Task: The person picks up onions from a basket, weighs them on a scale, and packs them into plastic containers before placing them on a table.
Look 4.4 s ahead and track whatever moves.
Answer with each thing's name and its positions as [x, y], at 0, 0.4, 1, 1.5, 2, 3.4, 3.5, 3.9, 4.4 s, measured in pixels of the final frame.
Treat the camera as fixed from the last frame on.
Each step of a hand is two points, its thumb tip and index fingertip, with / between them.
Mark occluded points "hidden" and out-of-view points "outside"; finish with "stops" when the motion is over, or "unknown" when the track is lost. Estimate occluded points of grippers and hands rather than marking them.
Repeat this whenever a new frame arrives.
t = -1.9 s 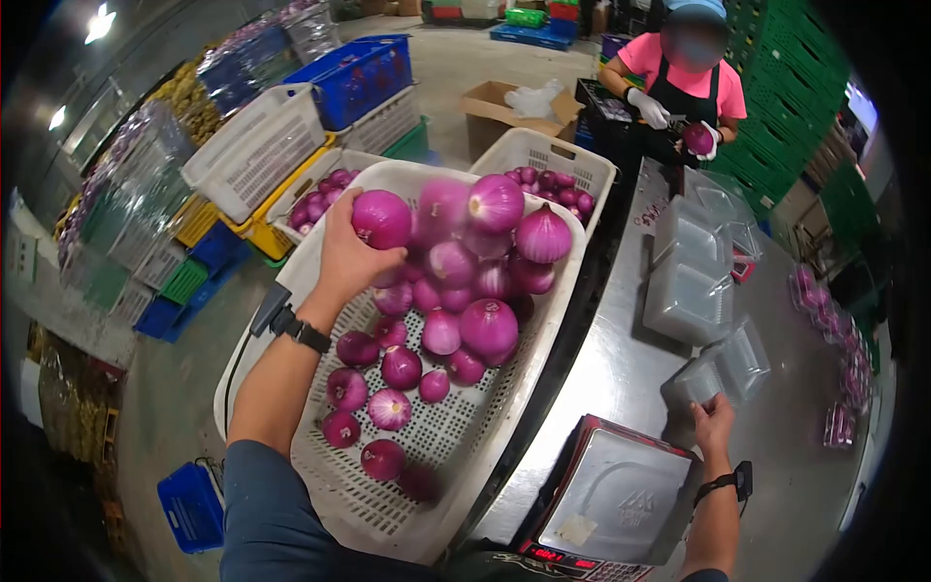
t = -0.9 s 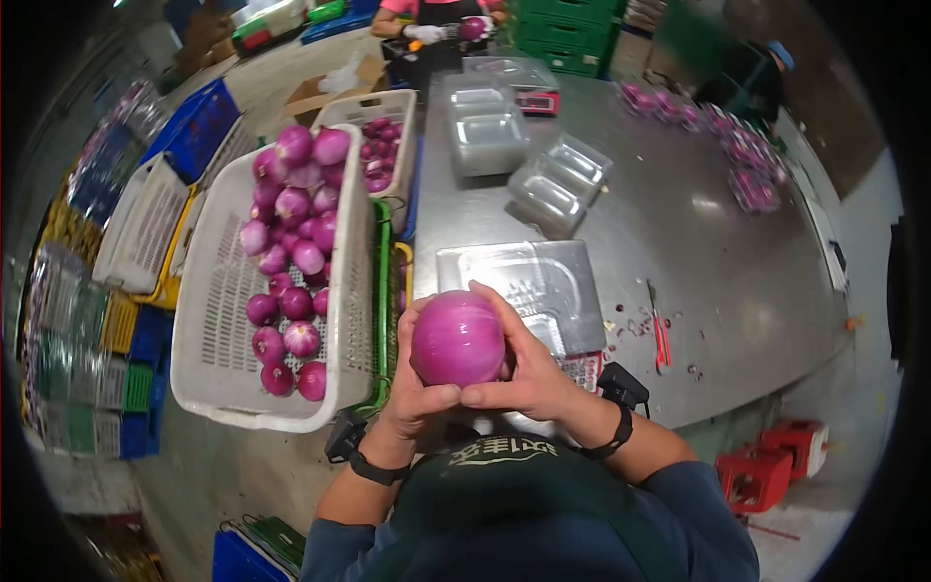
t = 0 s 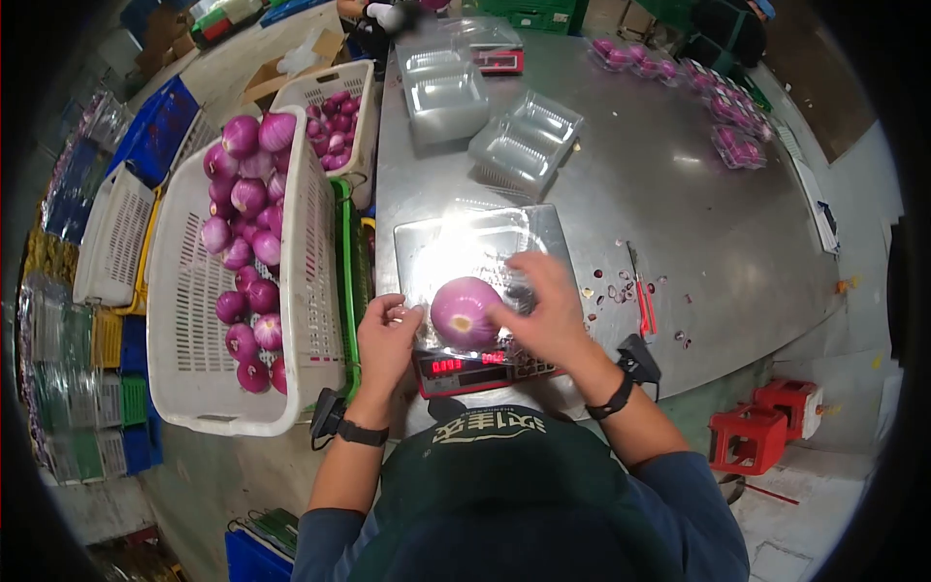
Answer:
large red onion: [465, 313] [461, 299] [461, 299] [461, 299] [585, 290] [718, 146] stops
clear plastic clamshell container: [477, 284] [473, 282] [475, 311] [483, 300] [583, 292] [729, 149] stops
large red onion: [268, 247] [268, 247] [268, 247] [268, 247] [268, 247] [268, 247] [270, 214] [284, 213] [201, 247]
clear plastic clamshell container: [527, 143] [527, 143] [527, 143] [527, 143] [527, 143] [514, 141] [510, 141] [510, 139] [485, 247]
left hand: [418, 310]/[403, 299] [406, 335]/[395, 325] [418, 352]/[414, 349] [434, 349]/[429, 330] [555, 320]/[550, 299] [240, 243]/[231, 229] [268, 233]/[256, 206] [296, 228]/[278, 190] [176, 246]/[209, 225]
right hand: [496, 308]/[512, 262] [536, 255]/[552, 238] [532, 360]/[529, 298] [538, 344]/[543, 330] [645, 292]/[630, 288] [500, 172]/[512, 174] [501, 171]/[511, 172] [503, 173]/[512, 172] [490, 269]/[504, 255]

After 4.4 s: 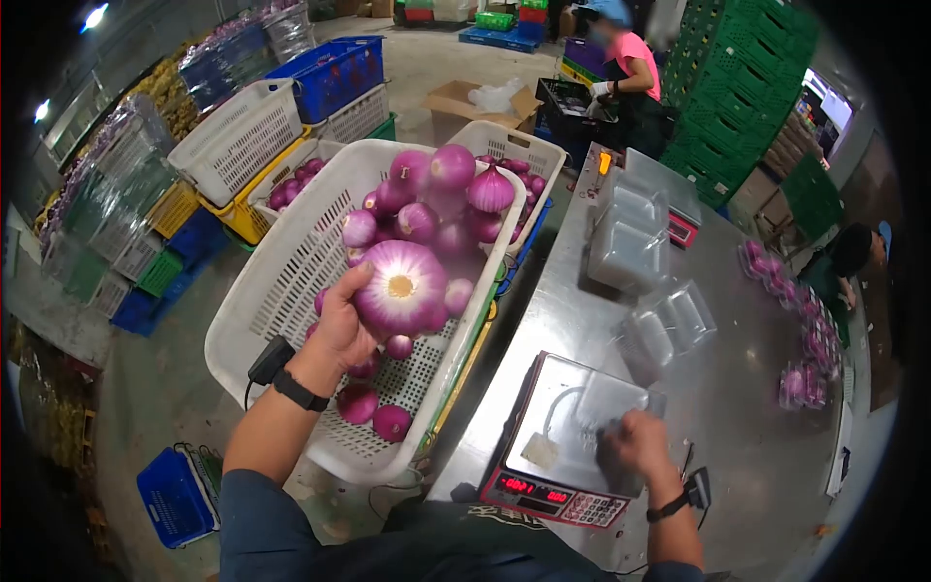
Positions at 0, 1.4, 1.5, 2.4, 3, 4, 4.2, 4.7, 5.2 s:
large red onion: [400, 287] [572, 479] [575, 476] [602, 481] [602, 481] [716, 445] [768, 404] [778, 360] [778, 360]
clear plastic clamshell container: [611, 415] [559, 451] [559, 451] [589, 443] [592, 455] [701, 442] [761, 398] [775, 363] [775, 363]
left hand: [371, 264]/[408, 260] [555, 531]/[554, 515] [554, 552]/[550, 544] [539, 511]/[537, 489] [551, 485]/[548, 477] [652, 484]/[650, 470] [643, 453]/[642, 438] [406, 342]/[396, 324] [306, 291]/[305, 275]
right hand: [607, 437]/[625, 433] [569, 489]/[599, 451] [579, 484]/[607, 450] [640, 417]/[650, 384] [622, 504]/[632, 492] [734, 457]/[714, 456] [767, 422]/[754, 429] [690, 370]/[692, 362] [639, 342]/[645, 348]

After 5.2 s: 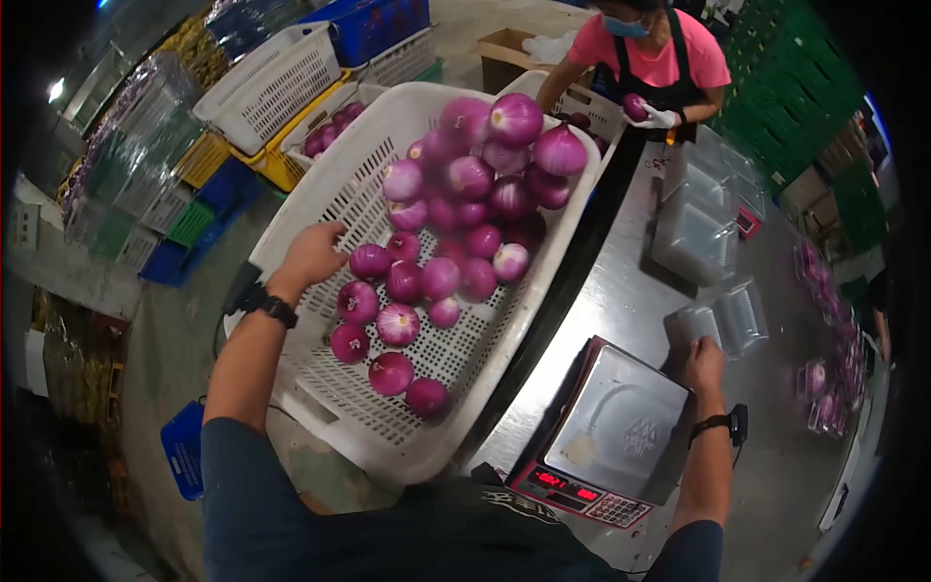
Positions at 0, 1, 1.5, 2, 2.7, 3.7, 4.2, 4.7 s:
red onion: [477, 278] [429, 277] [638, 435] [631, 443] [628, 445] [628, 445] [685, 498] [656, 462]
red onion: [441, 278] [441, 278] [441, 278] [441, 278] [480, 278] [538, 474] [642, 464] [637, 463]
clear plastic clamshell container: [719, 324] [638, 416] stops
left hand: [339, 254]/[338, 236] [415, 338]/[435, 249] [412, 305]/[419, 261] [371, 285]/[365, 269] [488, 301]/[485, 265] [523, 542]/[585, 428] [625, 491]/[635, 449] [638, 493]/[658, 452]
right hand: [695, 340]/[699, 347] [570, 467]/[595, 425] [606, 467]/[641, 418] [608, 455]/[654, 435] [668, 506]/[690, 502] [556, 544]/[626, 498] [693, 534]/[717, 495] [656, 505]/[706, 468]

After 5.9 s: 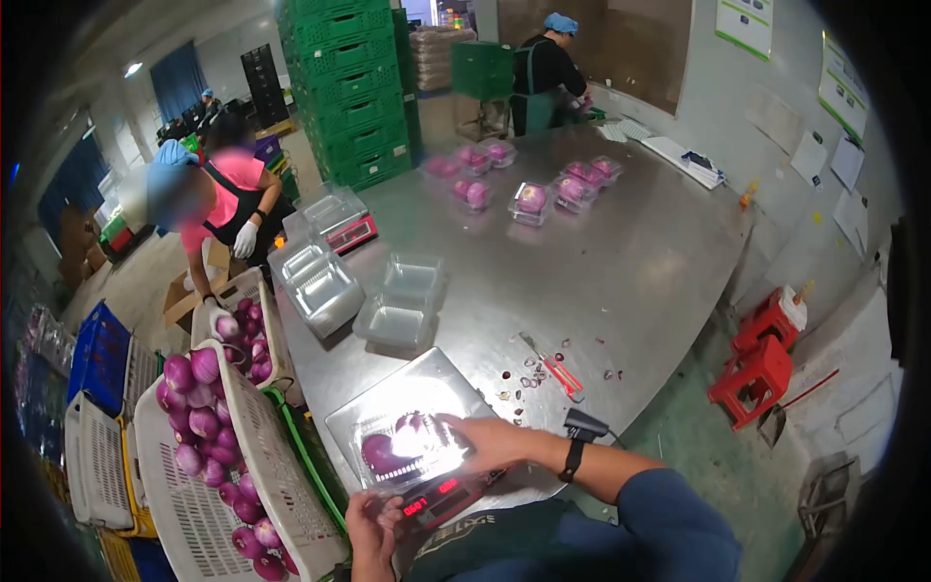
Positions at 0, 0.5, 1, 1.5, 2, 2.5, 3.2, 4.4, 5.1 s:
red onion: [415, 435] [415, 435] [480, 391] [541, 263] [550, 217] stops
red onion: [383, 454] [383, 454] [444, 408] [521, 255] [532, 217] stops
clear plastic clamshell container: [399, 448] [398, 446] [459, 412] [530, 266] [541, 221] stops
left hand: [367, 492]/[376, 492] [383, 496]/[375, 493] [444, 447]/[431, 433] [487, 421]/[477, 415] [646, 379]/[644, 352] [695, 409]/[695, 388] [698, 414]/[694, 396] [691, 416]/[688, 397] [687, 412]/[683, 395]
right hand: [463, 467]/[440, 417] [461, 446]/[459, 438] [498, 394]/[498, 378] [545, 257]/[540, 266] [452, 471]/[431, 453] [451, 528]/[425, 512] unknown

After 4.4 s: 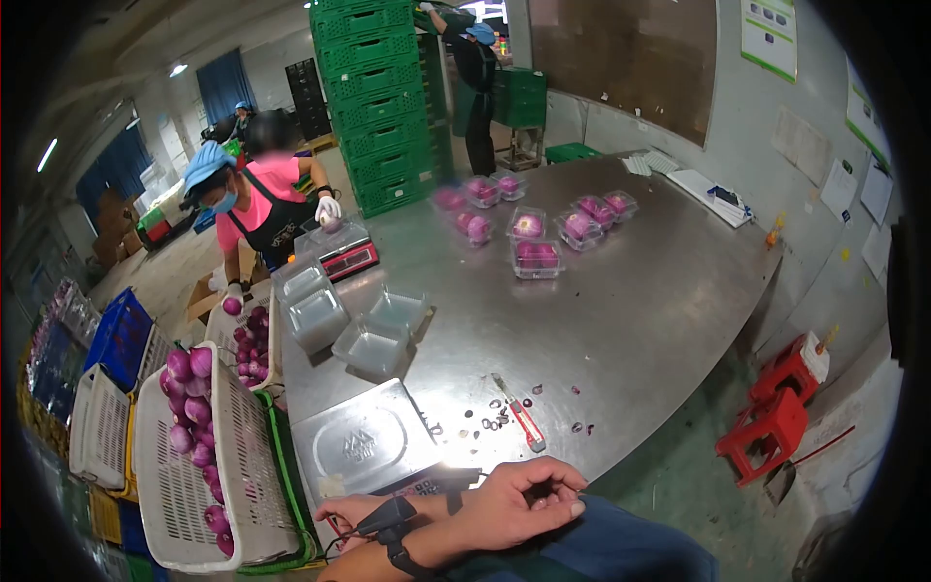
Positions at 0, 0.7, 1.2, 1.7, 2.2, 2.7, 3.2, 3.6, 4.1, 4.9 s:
large pale purple onion: hidden hidden [171, 381] [171, 381] [171, 381] [173, 380] [153, 409] [145, 449] [310, 481] [351, 463]
clear plastic clamshell container: [383, 332] [383, 332] [383, 332] [383, 332] [374, 329] [360, 332] [360, 334] [350, 428] [344, 446] [344, 446]
left hand: [576, 509]/[582, 487] [572, 503]/[579, 482] [542, 498]/[549, 476] [224, 461]/[220, 452] [153, 428]/[149, 426] [179, 391]/[160, 369] [146, 407]/[143, 400] [110, 447]/[136, 422] [251, 474]/[285, 458] [281, 489]/[274, 483]

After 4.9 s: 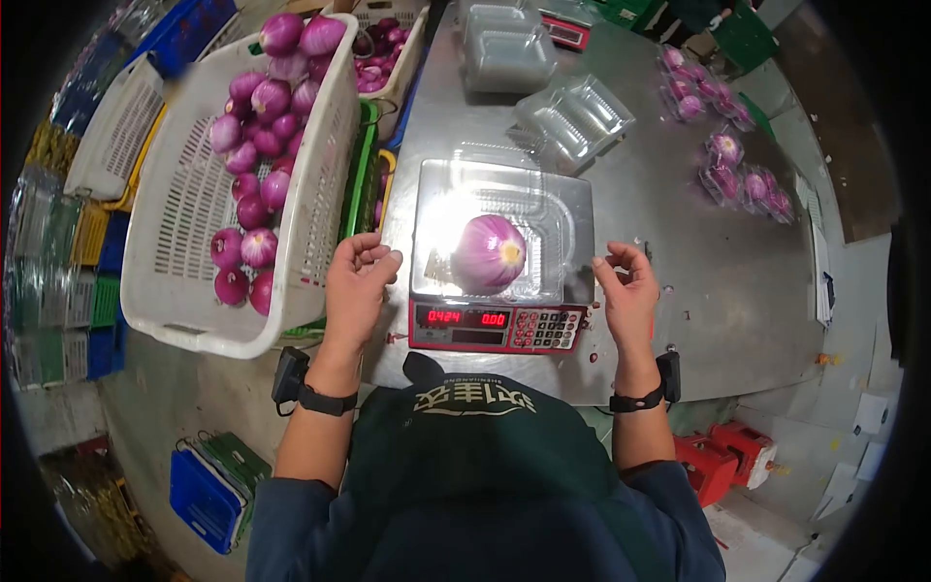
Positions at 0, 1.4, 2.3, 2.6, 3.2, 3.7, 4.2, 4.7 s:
large pale purple onion: [490, 252] [490, 252] [695, 219] [701, 200] [710, 166] [715, 143] stops
clear plastic clamshell container: [498, 233] [516, 256] [701, 227] [707, 207] [714, 172] [717, 149] [714, 156] [714, 156]
left hand: [395, 255]/[379, 239] [458, 289]/[454, 271] [420, 220]/[394, 206] unknown
right hand: [596, 261]/[607, 246] [569, 305]/[571, 285] [719, 235]/[724, 243] unknown

